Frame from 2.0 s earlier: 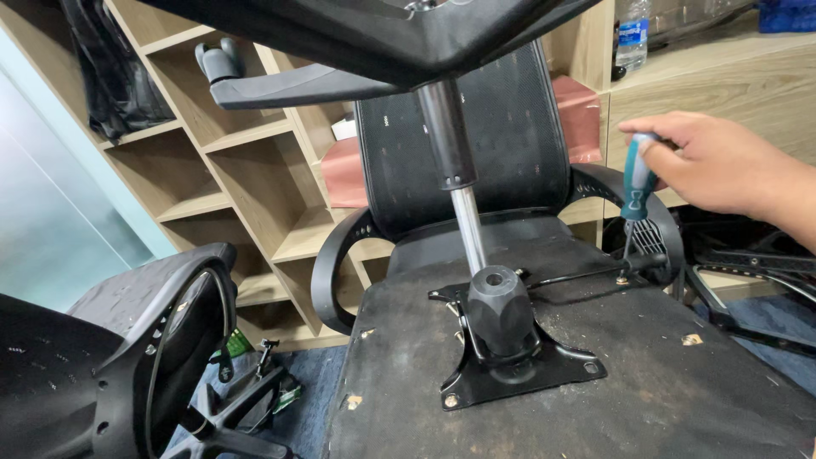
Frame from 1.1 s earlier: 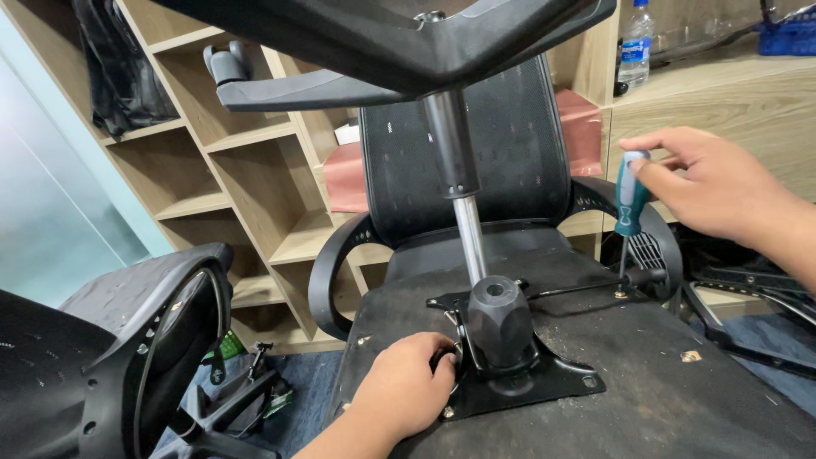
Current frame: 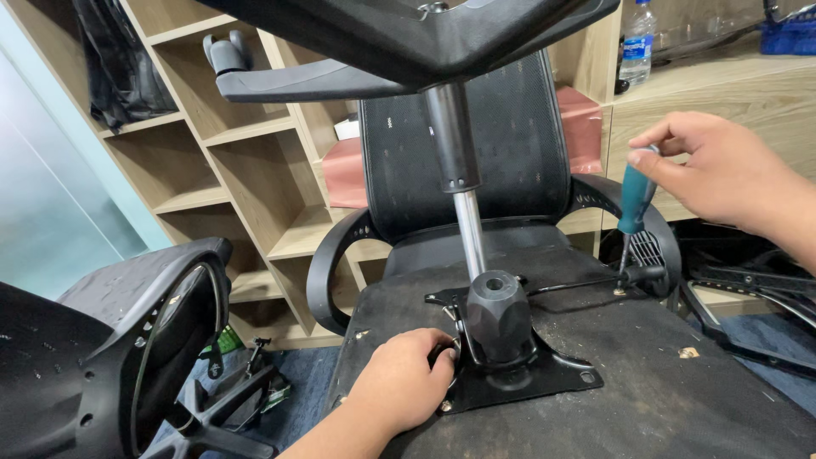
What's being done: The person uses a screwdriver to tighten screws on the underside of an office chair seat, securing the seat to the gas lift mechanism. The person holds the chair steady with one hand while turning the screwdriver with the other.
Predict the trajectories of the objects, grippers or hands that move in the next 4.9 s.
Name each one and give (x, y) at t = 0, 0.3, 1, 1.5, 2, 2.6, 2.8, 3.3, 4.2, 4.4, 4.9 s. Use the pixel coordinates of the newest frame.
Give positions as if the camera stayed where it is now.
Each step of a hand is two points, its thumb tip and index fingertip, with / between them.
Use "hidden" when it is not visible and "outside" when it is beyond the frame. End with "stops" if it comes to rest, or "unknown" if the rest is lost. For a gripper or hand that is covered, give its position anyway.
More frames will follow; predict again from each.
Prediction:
left hand: (449, 355)/(448, 351) (449, 355)/(448, 351) (448, 354)/(446, 351) (448, 354)/(452, 334) (452, 361)/(450, 348) (451, 362)/(438, 361) (452, 364)/(435, 364) stops
right hand: (632, 160)/(640, 151) (631, 161)/(634, 153) (626, 166)/(626, 150) (625, 168)/(631, 152) (643, 170)/(628, 159) (637, 164)/(625, 146) (629, 177)/(634, 151) (632, 173)/(647, 156) stops

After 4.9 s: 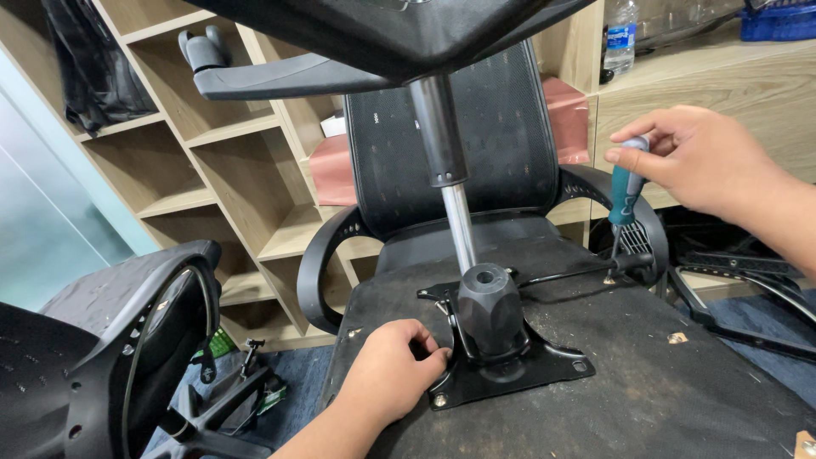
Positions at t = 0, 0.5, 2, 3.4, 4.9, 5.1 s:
teal and grey screwdriver: (622, 208) (617, 206) (608, 191) (663, 351) (663, 341) (623, 281)
left hand: (447, 358)/(425, 361) (447, 358)/(424, 360) (420, 320)/(410, 329) (426, 315)/(428, 320) (434, 325)/(435, 335) (434, 326)/(435, 333)
right hand: (615, 159)/(619, 144) (614, 155)/(611, 143) (625, 120)/(635, 132) (561, 312)/(567, 313) (554, 297)/(568, 301) (574, 216)/(570, 220)

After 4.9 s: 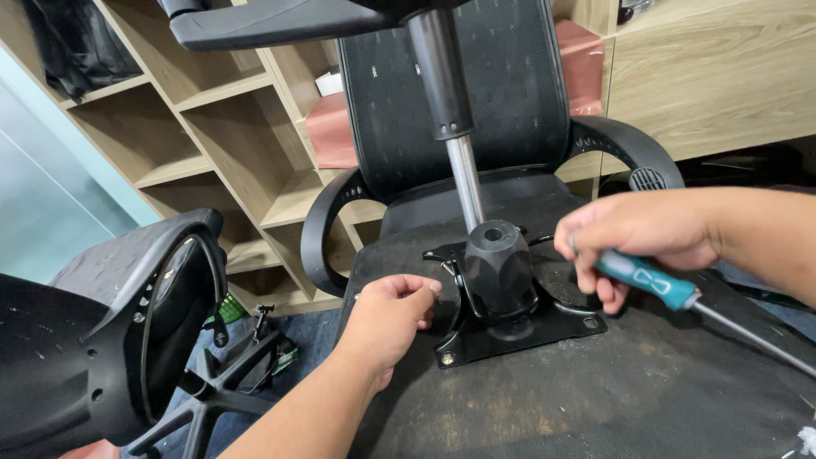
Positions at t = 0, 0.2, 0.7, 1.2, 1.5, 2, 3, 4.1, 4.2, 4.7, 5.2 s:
teal and grey screwdriver: (682, 296) (641, 235) (589, 157) (566, 181) (567, 181) (544, 172) (507, 163) (518, 163) stops
right hand: (565, 254)/(580, 258) (590, 167)/(584, 172) (611, 111)/(627, 82) (584, 157)/(588, 140) (584, 157)/(589, 140) (543, 144)/(555, 135) (495, 116)/(501, 119) (504, 121)/(512, 120) (500, 125)/(518, 121) (501, 124)/(507, 119) (499, 116)/(507, 119)

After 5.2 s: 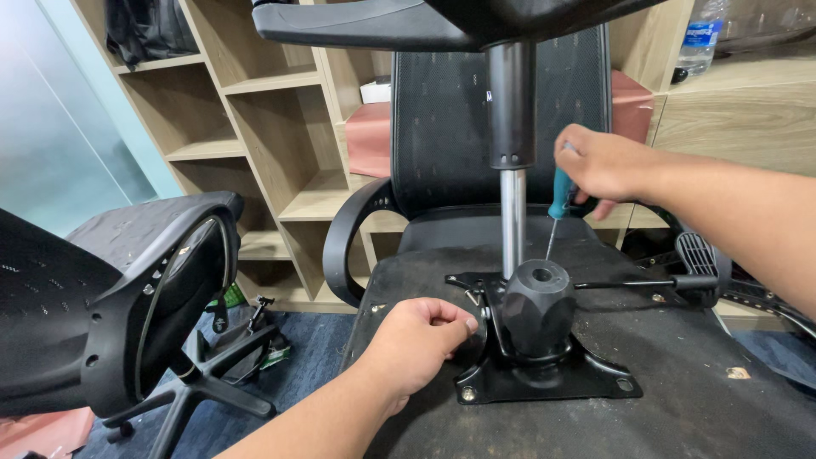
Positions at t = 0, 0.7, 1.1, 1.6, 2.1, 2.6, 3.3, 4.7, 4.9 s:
teal and grey screwdriver: (558, 204) (557, 205) (556, 206) (558, 203) (584, 212) (634, 180) (688, 211) (666, 245) (685, 242)
left hand: (475, 325)/(473, 330) (475, 325)/(473, 332) (474, 325)/(472, 332) (475, 326)/(474, 333) (474, 324)/(472, 332) (475, 324)/(471, 332) (462, 315)/(465, 301) (399, 296)/(398, 276) (418, 284)/(417, 260)
right hand: (553, 156)/(557, 159) (551, 162)/(553, 160) (537, 170)/(561, 169) (548, 163)/(554, 160) (578, 174)/(615, 181) (694, 167)/(684, 192) (719, 147)/(718, 154) (677, 184)/(659, 158) (680, 179)/(664, 149)

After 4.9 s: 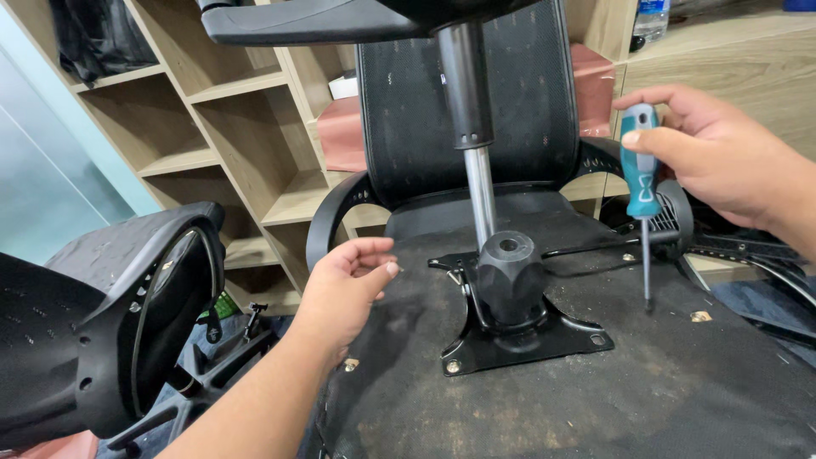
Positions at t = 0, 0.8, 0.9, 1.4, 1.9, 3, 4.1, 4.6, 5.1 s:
teal and grey screwdriver: (643, 201) (696, 175) (702, 176) (805, 252) outside outside outside outside outside
left hand: (395, 270)/(393, 247) (544, 330)/(547, 303) (567, 351)/(571, 324) (585, 383)/(588, 355) (586, 386)/(587, 359) (584, 378)/(585, 349) (465, 315)/(466, 290) (468, 307)/(463, 290) (469, 306)/(466, 294)
right hand: (632, 141)/(616, 114) (671, 91)/(649, 118) (677, 89)/(654, 120) (810, 143)/(764, 171) outside outside outside outside outside

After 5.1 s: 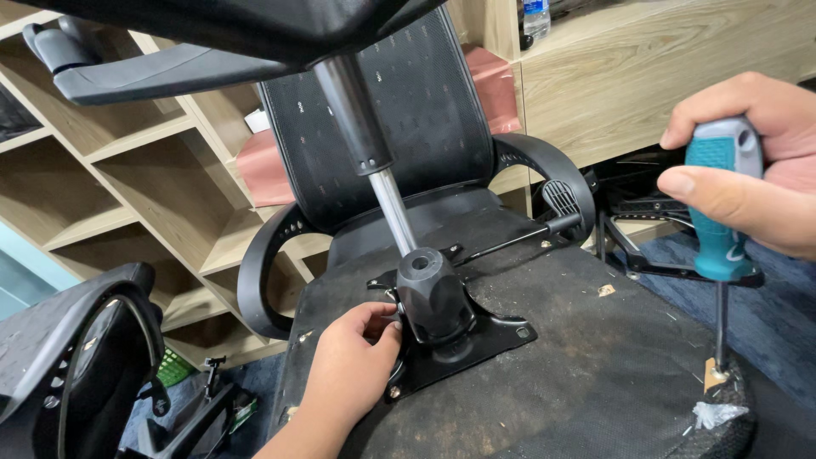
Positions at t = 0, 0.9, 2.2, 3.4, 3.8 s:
teal and grey screwdriver: (723, 247) (718, 251) (707, 249) (708, 239) (712, 243)
small metal screw: (720, 375) (717, 375) (718, 376) (750, 363) (751, 362)
left hand: (397, 327)/(396, 314) (397, 325)/(394, 313) (397, 327)/(394, 314) (392, 333)/(390, 320) (366, 343)/(363, 329)
right hand: (678, 185)/(680, 143) (698, 186)/(661, 148) (675, 191)/(662, 144) (701, 163)/(641, 134) (658, 193)/(640, 148)

